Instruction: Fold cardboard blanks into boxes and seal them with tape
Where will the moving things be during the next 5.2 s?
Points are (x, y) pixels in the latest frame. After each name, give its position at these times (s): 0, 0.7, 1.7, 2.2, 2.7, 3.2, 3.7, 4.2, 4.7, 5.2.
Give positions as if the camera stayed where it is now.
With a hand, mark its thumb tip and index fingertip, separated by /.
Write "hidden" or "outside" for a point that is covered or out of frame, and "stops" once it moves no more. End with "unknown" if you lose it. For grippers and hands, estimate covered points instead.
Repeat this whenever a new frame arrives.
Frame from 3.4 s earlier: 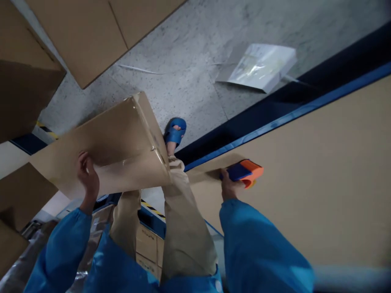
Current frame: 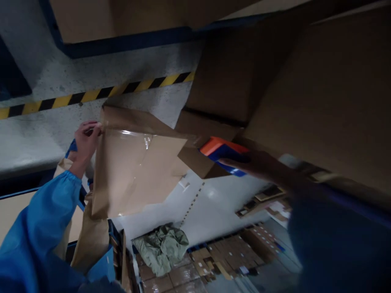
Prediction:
orange and blue tape dispenser: (225, 154) (220, 151) (159, 174) (146, 174) stops
taped brown cardboard box: (136, 167) (138, 160) (138, 159) (138, 159) (137, 159) (136, 160) (135, 160) (135, 160) (130, 155) (150, 166)
right hand: (221, 162)/(238, 171) (210, 154)/(221, 159) (152, 175)/(153, 178) (193, 145)/(195, 138) (188, 134)/(188, 129) (184, 128)/(184, 131) (189, 128)/(188, 127) (139, 126)/(138, 122) (173, 170)/(173, 161) (136, 178)/(142, 172)

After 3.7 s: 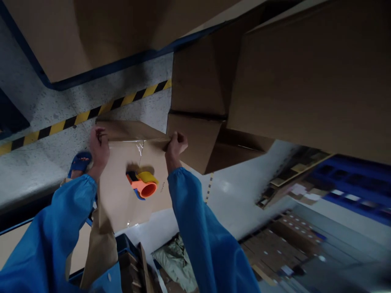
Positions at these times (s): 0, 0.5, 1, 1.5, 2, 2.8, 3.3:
orange and blue tape dispenser: (142, 185) (142, 185) (142, 185) (146, 181) (150, 216) (161, 209) (157, 228)
taped brown cardboard box: (134, 171) (133, 171) (129, 167) (147, 174) (154, 180) stops
left hand: (105, 137)/(105, 131) (110, 131)/(113, 126) (108, 125)/(112, 124) (163, 175)/(155, 165) (163, 208)/(150, 200) (178, 197)/(164, 189) (196, 146)/(175, 131)
right hand: (176, 133)/(175, 132) (129, 141)/(128, 137) (168, 175)/(167, 166) (136, 188)/(141, 182) (145, 227)/(145, 224) (162, 218)/(153, 215) (156, 233)/(152, 239)

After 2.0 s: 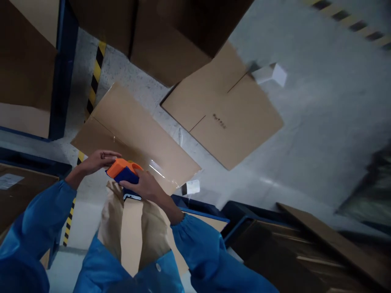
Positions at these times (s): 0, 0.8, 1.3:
orange and blue tape dispenser: (125, 172) (125, 161) (148, 177)
left hand: (118, 160)/(121, 160) (124, 142)/(118, 145) (93, 98)/(86, 104)
right hand: (119, 182)/(129, 181) (117, 167)/(126, 169) (141, 182)/(152, 189)

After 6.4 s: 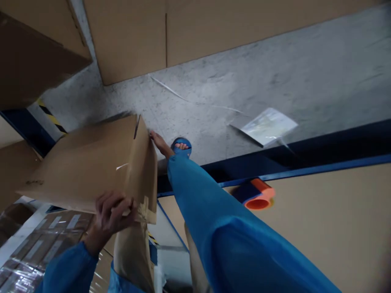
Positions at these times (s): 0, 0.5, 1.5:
taped brown cardboard box: (95, 167) (33, 271) (42, 290)
left hand: (129, 199)/(127, 201) outside outside/(18, 290)
right hand: (151, 130)/(149, 136) (92, 178)/(113, 188) (42, 246)/(65, 247)

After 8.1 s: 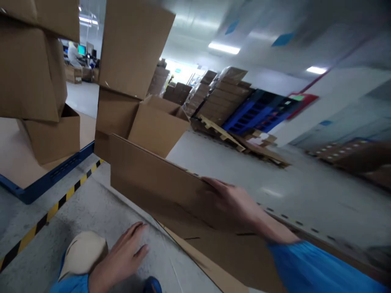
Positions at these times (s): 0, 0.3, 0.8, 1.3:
brown cardboard box blank: (189, 212) (139, 192) (104, 207) (115, 222)
left hand: (147, 249)/(149, 227) (136, 217)/(126, 202) (141, 206)/(117, 188) (120, 205)/(108, 189)
right hand: (209, 193)/(199, 182) (143, 162)/(137, 151) (112, 174)/(110, 167) (118, 181)/(118, 173)

